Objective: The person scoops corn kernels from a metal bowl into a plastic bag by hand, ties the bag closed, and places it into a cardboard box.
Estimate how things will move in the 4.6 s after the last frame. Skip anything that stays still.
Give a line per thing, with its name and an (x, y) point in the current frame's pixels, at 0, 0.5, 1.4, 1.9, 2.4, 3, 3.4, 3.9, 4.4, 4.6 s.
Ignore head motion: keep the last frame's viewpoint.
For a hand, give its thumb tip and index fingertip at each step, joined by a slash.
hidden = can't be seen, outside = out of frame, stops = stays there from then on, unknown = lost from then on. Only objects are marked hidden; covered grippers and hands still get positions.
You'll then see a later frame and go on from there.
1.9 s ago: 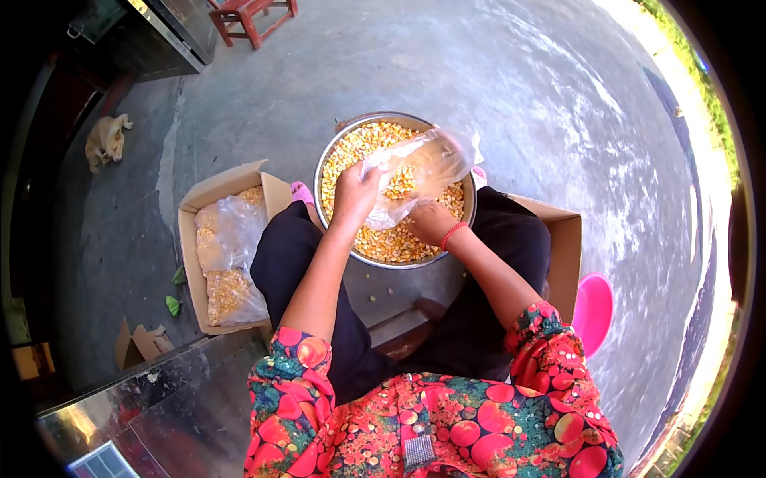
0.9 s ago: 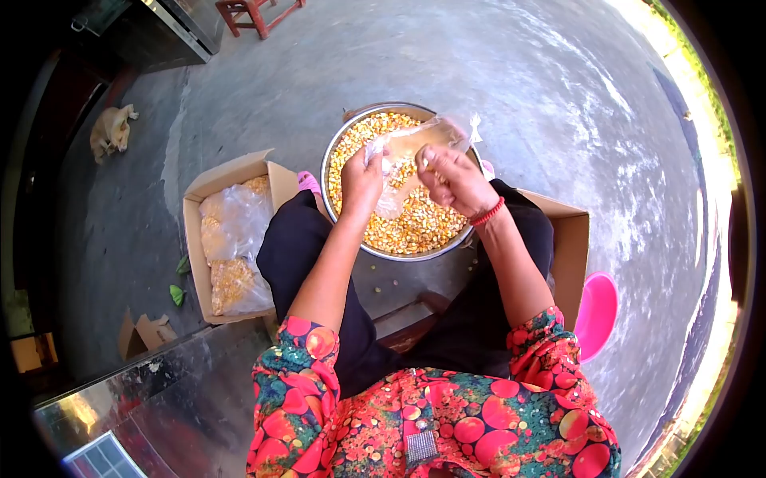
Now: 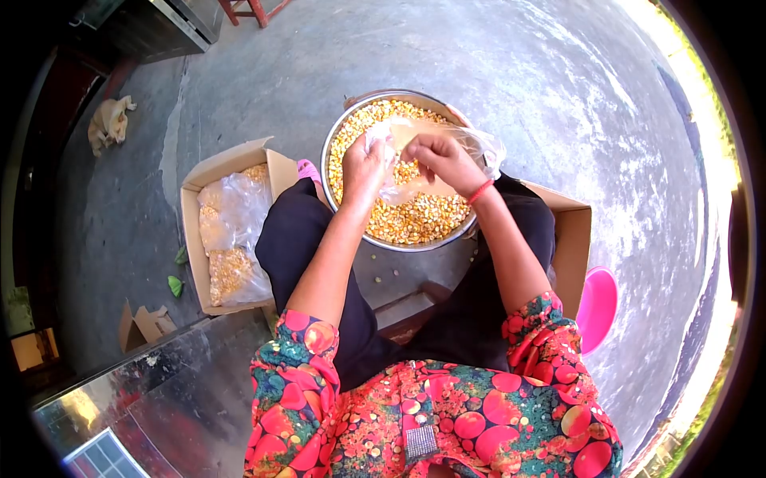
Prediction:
clear plastic bag with corn kernels: (416, 161) (433, 170) (417, 163) (430, 166) (438, 173) (428, 161) (423, 170) (435, 171) (431, 166) (418, 166)
left hand: (380, 139)/(387, 136) (395, 149)/(390, 139) (392, 183)/(390, 135) (386, 172)/(381, 125) (388, 170)/(412, 151) (386, 178)/(387, 137) stops
right hand: (411, 156)/(404, 161) (416, 218)/(410, 207) (430, 148)/(423, 156) (411, 220)/(403, 228) (402, 227)/(394, 218) (415, 182)/(408, 185) (421, 165)/(414, 159) (416, 220)/(412, 208) (400, 210)/(397, 217) (418, 164)/(409, 170)

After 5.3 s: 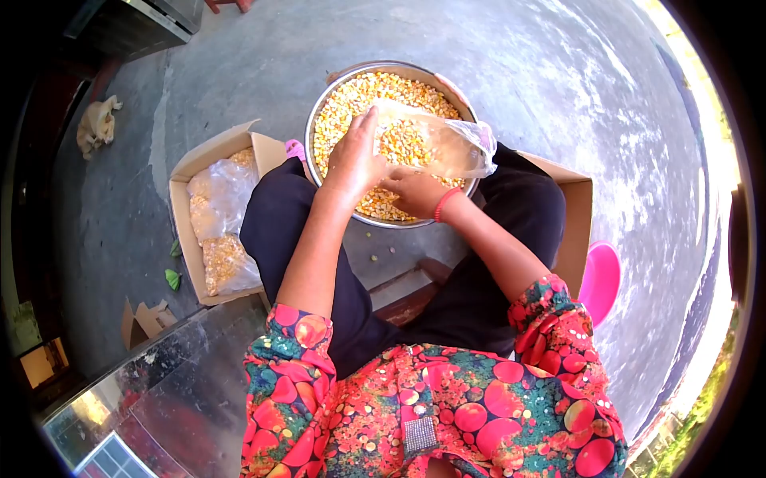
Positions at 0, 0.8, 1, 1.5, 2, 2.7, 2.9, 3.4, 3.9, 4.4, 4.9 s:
clear plastic bag with corn kernels: (424, 142) (408, 135) (408, 143) (407, 118) (395, 102) (403, 106) (402, 107) (389, 110) (400, 110) stops
left hand: (377, 155)/(373, 108) (372, 150)/(368, 106) (377, 151)/(374, 107) (373, 127)/(369, 72) (357, 122)/(355, 73) (365, 141)/(363, 111) (362, 138)/(359, 107) (370, 149)/(365, 116) (372, 142)/(362, 110) stops
right hand: (390, 197)/(379, 186) (400, 153)/(391, 163) (405, 138)/(398, 128) (435, 122)/(441, 80) (426, 116)/(424, 92) (394, 175)/(390, 162) (399, 162)/(395, 168) (400, 110)/(390, 98) (397, 181)/(402, 168) (397, 167)/(394, 173) (407, 127)/(402, 122)

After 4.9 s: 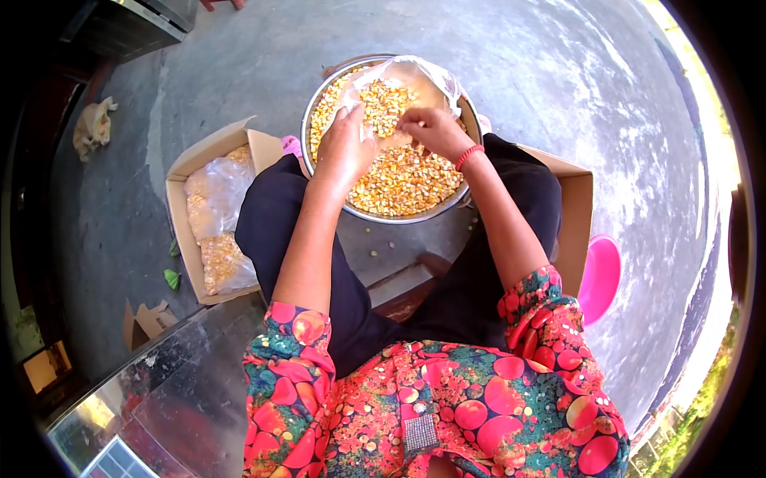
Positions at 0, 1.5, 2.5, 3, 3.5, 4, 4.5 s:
right hand: (405, 122)/(400, 116) (404, 170)/(404, 166) (393, 114)/(385, 115) (383, 189)/(375, 171) (394, 168)/(393, 172) (404, 133)/(396, 131) (387, 184)/(385, 178)

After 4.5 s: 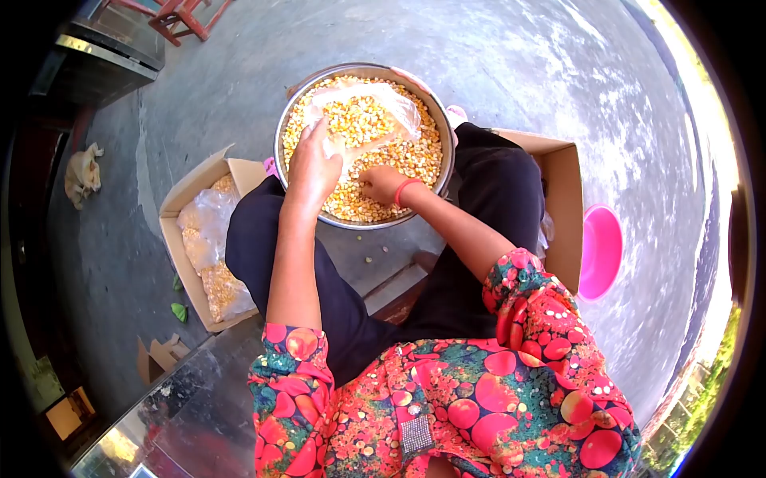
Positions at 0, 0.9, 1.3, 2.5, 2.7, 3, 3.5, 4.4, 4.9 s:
right hand: (365, 191)/(362, 185) (383, 156)/(384, 152) (361, 191)/(366, 193) (361, 198)/(359, 189) (370, 189)/(371, 188) (366, 152)/(365, 157) (376, 161)/(374, 163) (354, 174)/(352, 171) (365, 127)/(362, 111)

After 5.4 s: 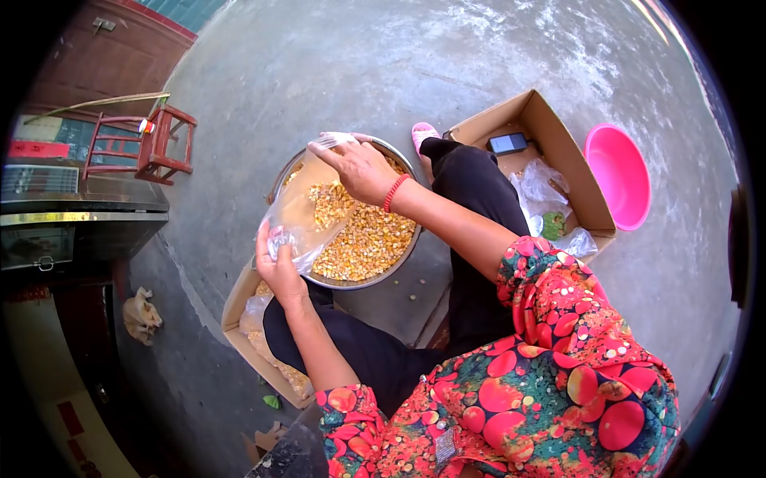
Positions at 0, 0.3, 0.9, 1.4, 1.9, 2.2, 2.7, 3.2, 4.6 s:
clear plastic bag with corn kernels: (311, 207) (308, 214) (334, 233) (334, 240) (347, 246) (357, 235) (352, 237) stops
left hand: (287, 246)/(268, 220) (272, 259)/(257, 230) (302, 253)/(284, 227) (295, 268)/(296, 235) (304, 242)/(312, 224) (320, 231)/(322, 224) (334, 229)/(335, 216) (316, 232)/(315, 218) (307, 235)/(303, 215)
right hand: (344, 165)/(317, 145) (332, 169)/(302, 143) (369, 210)/(349, 182) (364, 190)/(361, 198) (354, 224)/(336, 215) (358, 202)/(367, 198) (329, 185)/(332, 176) (301, 200)/(306, 209) (323, 230)/(325, 233)

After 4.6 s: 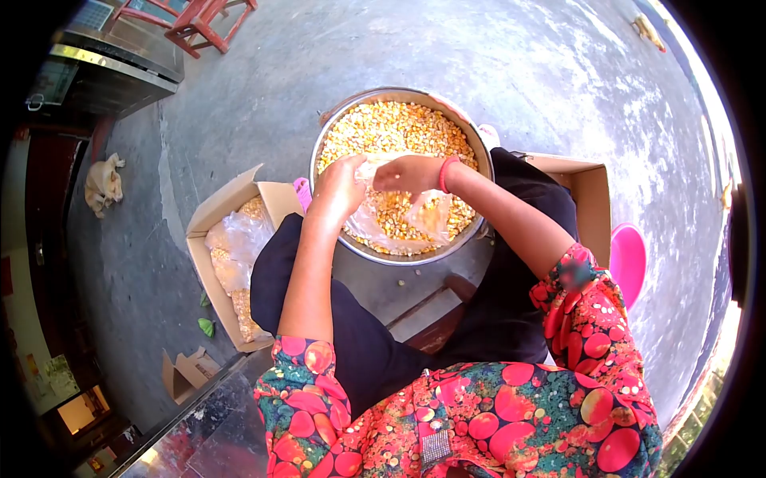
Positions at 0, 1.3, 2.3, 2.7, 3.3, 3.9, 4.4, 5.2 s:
clear plastic bag with corn kernels: (401, 212) (403, 215) (404, 216) (404, 214) (403, 216) (399, 216) (387, 198) (381, 218)
left hand: (358, 181)/(362, 156) (357, 190)/(371, 174) (378, 204)/(394, 193) (356, 182)/(369, 163) (377, 199)/(389, 183) (354, 185)/(370, 167) (318, 167)/(337, 148) (324, 166)/(338, 171)
right hand: (381, 186)/(377, 188) (379, 173)/(373, 180) (368, 145)/(366, 147) (382, 188)/(375, 189) (390, 153)/(396, 144) (380, 183)/(370, 182) (453, 194)/(442, 194) (448, 241)/(446, 245)

